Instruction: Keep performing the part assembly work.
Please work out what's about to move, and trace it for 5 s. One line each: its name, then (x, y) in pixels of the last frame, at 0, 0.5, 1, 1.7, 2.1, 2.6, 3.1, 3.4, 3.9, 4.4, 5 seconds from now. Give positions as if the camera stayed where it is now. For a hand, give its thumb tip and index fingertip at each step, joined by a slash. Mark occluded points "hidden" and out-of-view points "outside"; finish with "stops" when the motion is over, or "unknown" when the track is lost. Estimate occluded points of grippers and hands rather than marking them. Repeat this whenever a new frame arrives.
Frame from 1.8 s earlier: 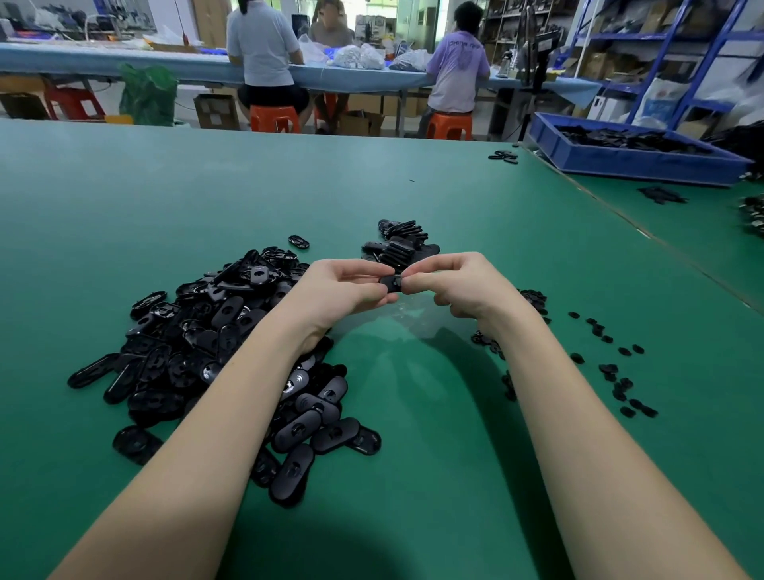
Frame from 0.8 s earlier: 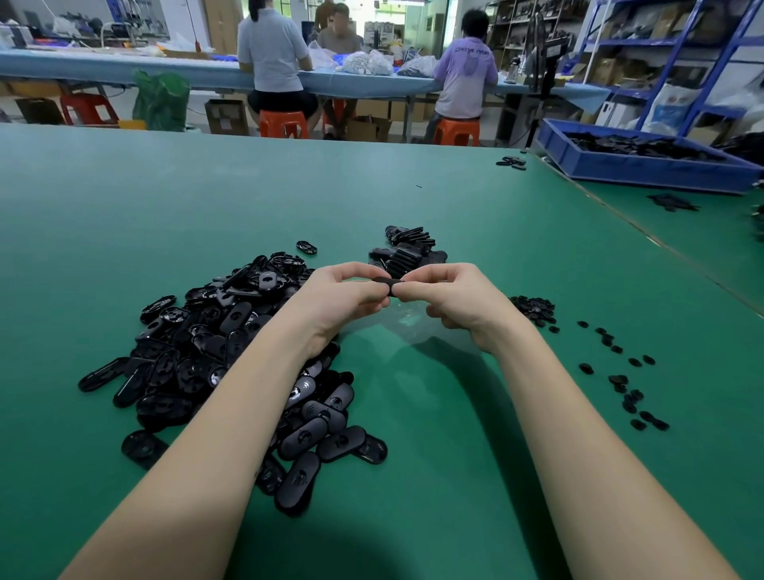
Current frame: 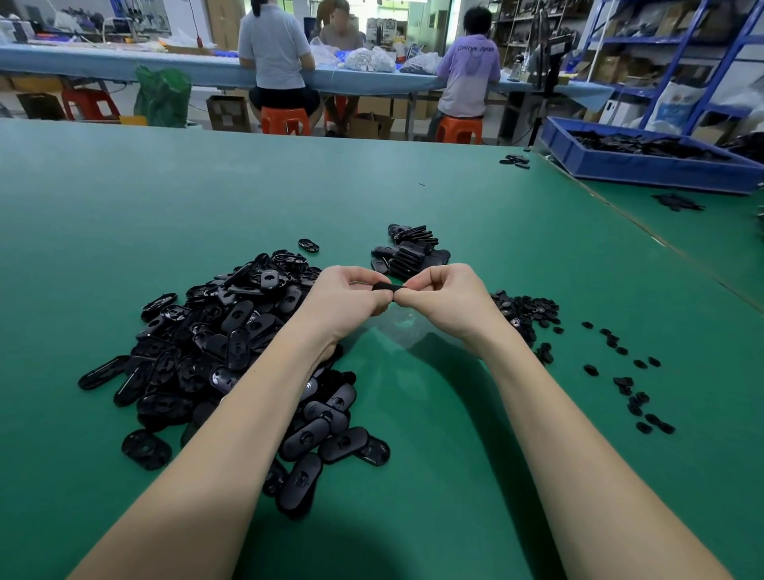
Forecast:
black oval plastic plate: (387, 288) (397, 268) (412, 246) hidden hidden hidden hidden hidden hidden hidden hidden
black oval plastic plate: hidden hidden hidden hidden (338, 295) (378, 280) (385, 283) (384, 285) (368, 272) (378, 274) (381, 278)
small black round cap: hidden hidden hidden hidden hidden hidden hidden hidden (413, 279) (388, 276) (387, 278)
left hand: (388, 299)/(389, 289) (378, 271)/(374, 267) (366, 258)/(369, 262) (323, 220)/(349, 249) (329, 232)/(350, 259) (368, 262)/(380, 271) (374, 290)/(381, 272) (369, 294)/(381, 273) (370, 294)/(379, 266) (375, 276)/(378, 269) (378, 287)/(386, 273)
right hand: (393, 295)/(405, 297) (404, 271)/(411, 267) (421, 242)/(420, 240) (336, 308)/(328, 292) (348, 294)/(343, 293) (396, 275)/(392, 280) (487, 289)/(470, 287) (487, 305)/(478, 302) (418, 281)/(413, 280) (391, 281)/(391, 276) (391, 279)/(391, 277)

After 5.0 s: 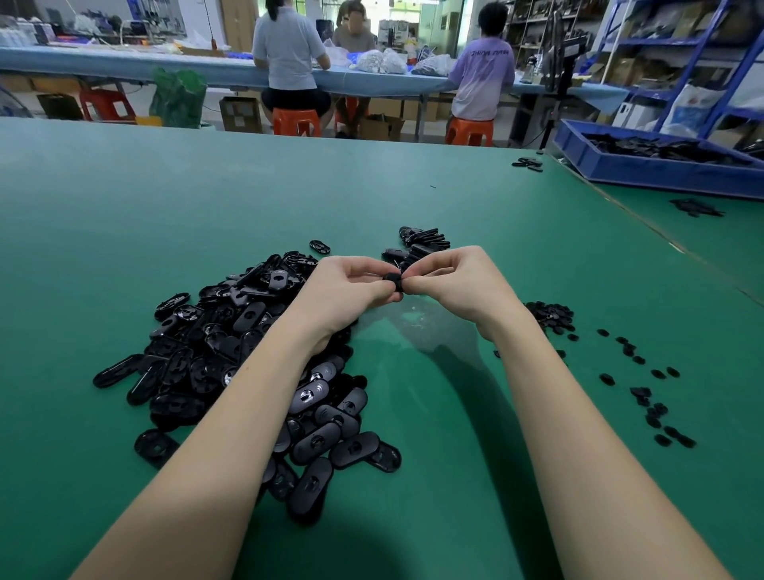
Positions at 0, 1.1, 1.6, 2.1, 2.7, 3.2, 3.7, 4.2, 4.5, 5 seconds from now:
black oval plastic plate: (393, 282) (391, 279) (391, 281) (396, 284) (396, 290) (395, 290) (409, 268) (420, 239) hidden hidden
left hand: (390, 291)/(398, 277) (395, 273)/(382, 289) (399, 285)/(386, 297) (406, 287)/(395, 298) (404, 292)/(395, 305) (401, 290)/(392, 299) (383, 280)/(379, 278) (372, 299)/(376, 287) (367, 297)/(378, 282) (364, 296)/(365, 287)
right hand: (403, 283)/(403, 280) (397, 277)/(411, 279) (404, 283)/(411, 284) (408, 287)/(417, 287) (408, 293)/(417, 293) (407, 294)/(414, 296) (413, 271)/(417, 263) (429, 236)/(428, 235) (421, 254)/(415, 254) (375, 305)/(370, 290)

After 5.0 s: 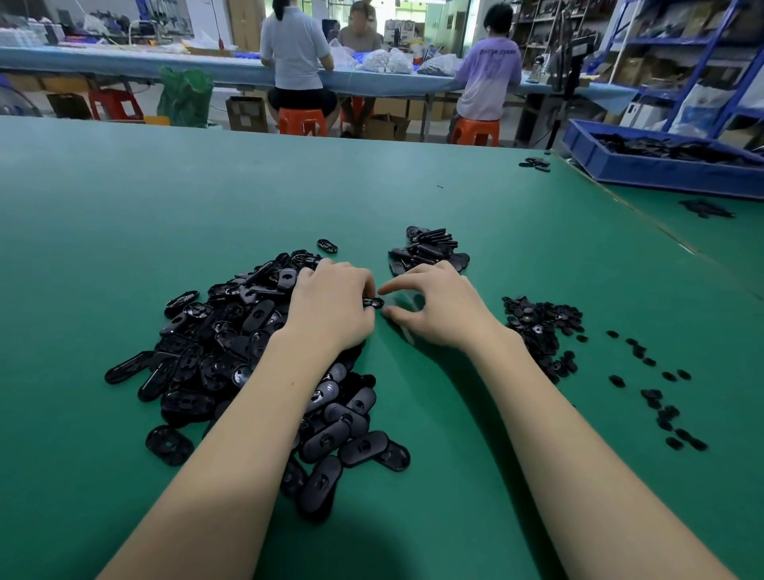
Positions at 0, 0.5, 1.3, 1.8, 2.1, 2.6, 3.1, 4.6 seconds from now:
black oval plastic plate: (371, 303) (380, 309) (397, 279) (400, 296) (402, 297) (404, 294) (404, 292) (404, 283)
small black round cap: hidden hidden hidden hidden hidden (505, 320) (468, 293) (410, 285)
left hand: (372, 296)/(373, 286) (383, 301)/(377, 297) (386, 271)/(382, 266) (399, 300)/(397, 288) (399, 301)/(401, 289) (397, 299)/(402, 288) (397, 299)/(402, 286) (402, 294)/(407, 278)
right hand: (383, 304)/(378, 290) (388, 304)/(382, 303) (395, 294)/(400, 283) (487, 285)/(478, 287) (513, 318)/(510, 316) (516, 321)/(506, 315) (470, 296)/(466, 292) (409, 285)/(420, 282)

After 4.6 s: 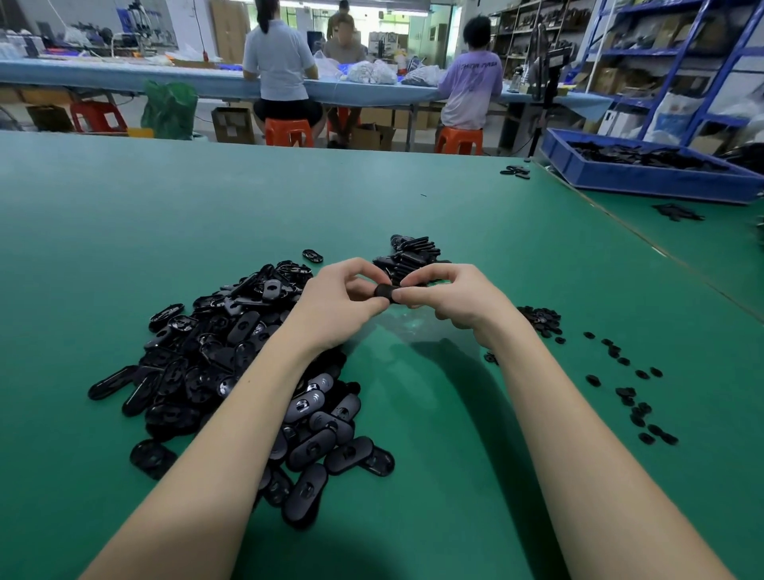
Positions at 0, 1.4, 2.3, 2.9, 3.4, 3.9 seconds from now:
black oval plastic plate: (387, 292) (384, 287) (416, 238) (377, 249) stops
left hand: (385, 302)/(390, 286) (387, 290)/(382, 285) (353, 289)/(358, 274) (357, 306)/(363, 299) (358, 300)/(358, 304) (370, 278)/(369, 274)
right hand: (392, 293)/(403, 290) (391, 298)/(398, 290) (417, 235)/(419, 231) (419, 273)/(413, 272) (409, 289)/(401, 292) (396, 291)/(392, 290)

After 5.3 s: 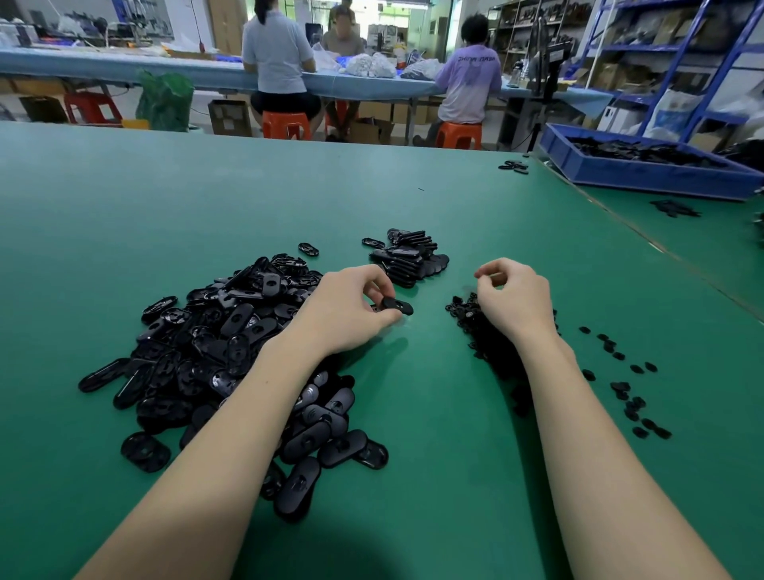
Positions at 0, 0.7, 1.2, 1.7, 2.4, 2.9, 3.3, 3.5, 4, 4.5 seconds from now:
black oval plastic plate: (398, 306) (393, 305) (380, 286) (383, 279) (378, 285) (382, 286) (382, 288) (381, 283) (377, 289) (378, 292)
small black round cap: hidden (457, 290) (405, 280) (398, 282) (388, 287) (389, 288) (388, 291) hidden hidden hidden
left hand: (401, 312)/(392, 301) (395, 315)/(389, 297) (379, 298)/(374, 283) (387, 291)/(380, 275) (378, 299)/(388, 281) (383, 297)/(391, 276) (384, 301)/(389, 282) (380, 297)/(385, 276) (384, 294)/(386, 288) (383, 292)/(386, 286)
right hand: (485, 277)/(473, 278) (458, 281)/(455, 288) (410, 276)/(406, 273) (396, 288)/(398, 279) (388, 291)/(391, 285) (390, 293)/(390, 289) (388, 295)/(397, 291) (384, 287)/(395, 285) (386, 293)/(397, 293) (387, 300)/(398, 299)

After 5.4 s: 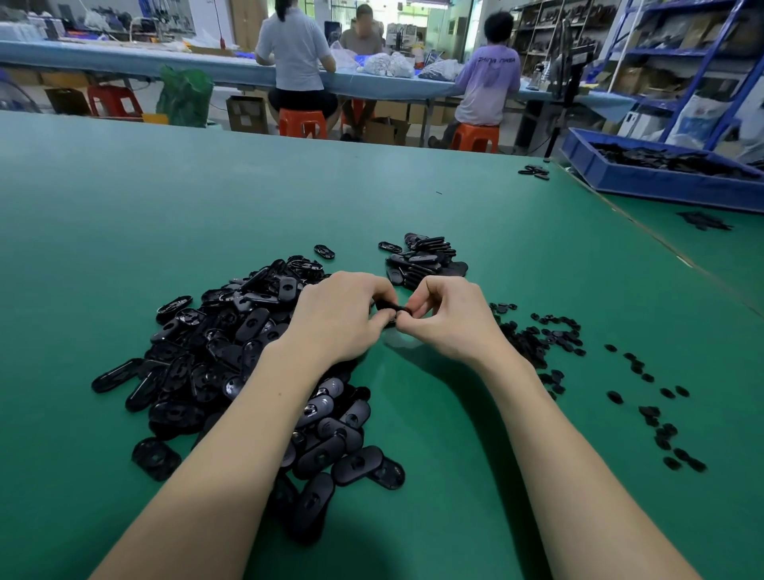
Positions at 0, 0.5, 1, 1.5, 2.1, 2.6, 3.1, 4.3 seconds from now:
black oval plastic plate: (392, 307) (415, 277) (429, 258) hidden hidden hidden hidden hidden
black oval plastic plate: (393, 320) (393, 320) (389, 318) (399, 285) (408, 301) (405, 299) (405, 309) (405, 307)
small black round cap: hidden hidden hidden hidden hidden (466, 306) (464, 307) (420, 306)
left hand: (394, 303)/(396, 300) (382, 295)/(386, 282) (388, 311)/(388, 301) (382, 284)/(390, 283) (404, 313)/(409, 291) (407, 310)/(397, 294) stops
right hand: (396, 316)/(412, 316) (421, 283)/(424, 271) (440, 259)/(440, 252) (407, 291)/(408, 292) (416, 291)/(408, 287) (474, 283)/(469, 292) (472, 312)/(469, 312) (423, 311)/(423, 309)

